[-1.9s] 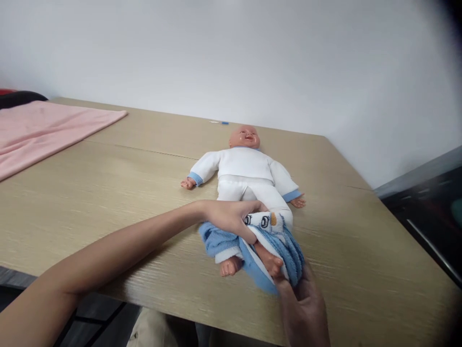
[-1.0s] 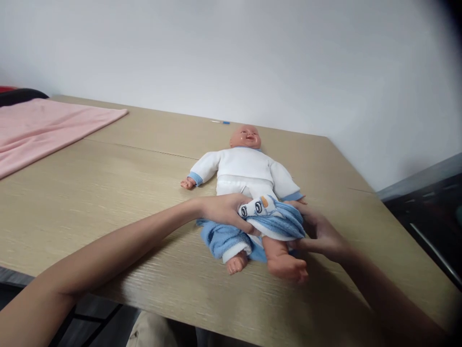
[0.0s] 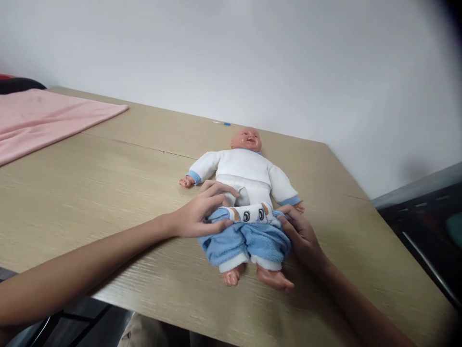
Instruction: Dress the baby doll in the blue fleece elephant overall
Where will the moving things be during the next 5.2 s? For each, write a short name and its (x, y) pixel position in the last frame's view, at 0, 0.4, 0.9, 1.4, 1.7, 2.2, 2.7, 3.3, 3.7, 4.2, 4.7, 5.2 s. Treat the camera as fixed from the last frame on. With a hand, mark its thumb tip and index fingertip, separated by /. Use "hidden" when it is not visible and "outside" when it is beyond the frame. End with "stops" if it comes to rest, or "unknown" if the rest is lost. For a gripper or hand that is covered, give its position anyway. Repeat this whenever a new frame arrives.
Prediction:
blue fleece elephant overall: (247, 236) (246, 224) (245, 229) (248, 213) (247, 212) (247, 213) (243, 212) (243, 215) (243, 218) (246, 213) (239, 214) (239, 216)
left hand: (232, 225)/(228, 216) (226, 192)/(222, 193) (224, 207)/(223, 199) (234, 178)/(230, 182) (231, 181)/(225, 183) (222, 186)/(221, 183) (222, 174)/(218, 176) (219, 171)/(214, 177) (225, 181)/(220, 177) (227, 173)/(216, 181) (217, 166)/(214, 176) (217, 175)/(213, 182)
right hand: (277, 214)/(274, 221) (275, 214)/(272, 223) (272, 222)/(272, 218) (268, 187)/(271, 189) (267, 186)/(268, 191) (270, 191)/(271, 199) (266, 186)/(270, 195) (274, 186)/(267, 187) (272, 193)/(272, 197) (268, 183)/(271, 193) (272, 181)/(267, 182) (271, 189)/(269, 195)

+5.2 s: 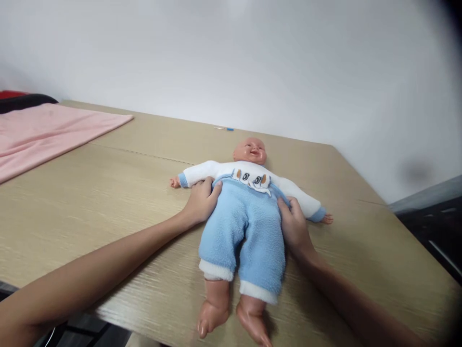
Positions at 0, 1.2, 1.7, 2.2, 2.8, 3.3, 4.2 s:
left hand: (221, 182)/(216, 190) (224, 185)/(224, 189) (223, 174)/(223, 179) unknown
right hand: (278, 197)/(276, 202) (279, 196)/(271, 196) (284, 189)/(273, 189) (284, 188)/(274, 187) (281, 189)/(279, 190) (283, 191)/(287, 199) (282, 186)/(280, 189)

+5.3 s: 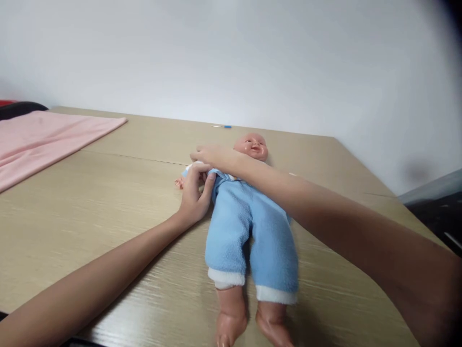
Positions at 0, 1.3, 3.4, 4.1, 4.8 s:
left hand: (213, 173)/(214, 173) (202, 158)/(200, 165) (229, 162)/(228, 160) (234, 160)/(232, 162) (229, 168)/(229, 170)

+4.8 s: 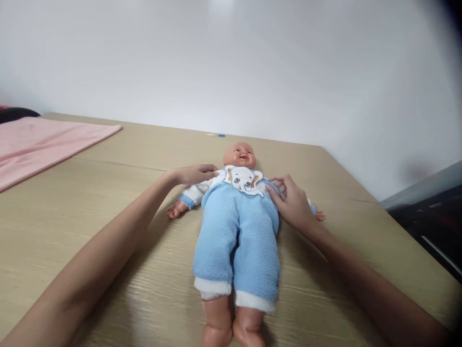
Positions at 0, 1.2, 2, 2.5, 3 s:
left hand: (221, 176)/(221, 177) (196, 193)/(199, 193) (260, 178)/(259, 170) (275, 188)/(279, 185) (279, 188)/(279, 184)
right hand: (267, 186)/(270, 181) (276, 210)/(275, 210) (297, 211)/(301, 193) (296, 187)/(317, 174) (274, 204)/(276, 189)

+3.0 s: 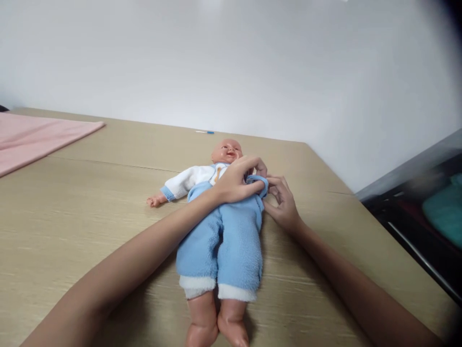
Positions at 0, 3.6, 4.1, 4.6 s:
left hand: (262, 182)/(262, 178) (234, 170)/(241, 164) (238, 171)/(240, 162) (256, 180)/(252, 176)

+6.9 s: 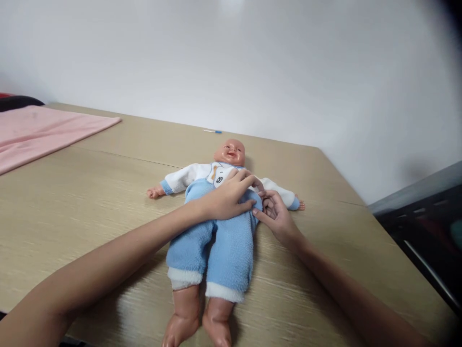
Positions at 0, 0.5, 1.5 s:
left hand: (254, 201)/(262, 191) (252, 194)/(257, 189) (254, 168)/(248, 167)
right hand: (252, 208)/(258, 197) (275, 201)/(277, 186) (258, 190)/(259, 183)

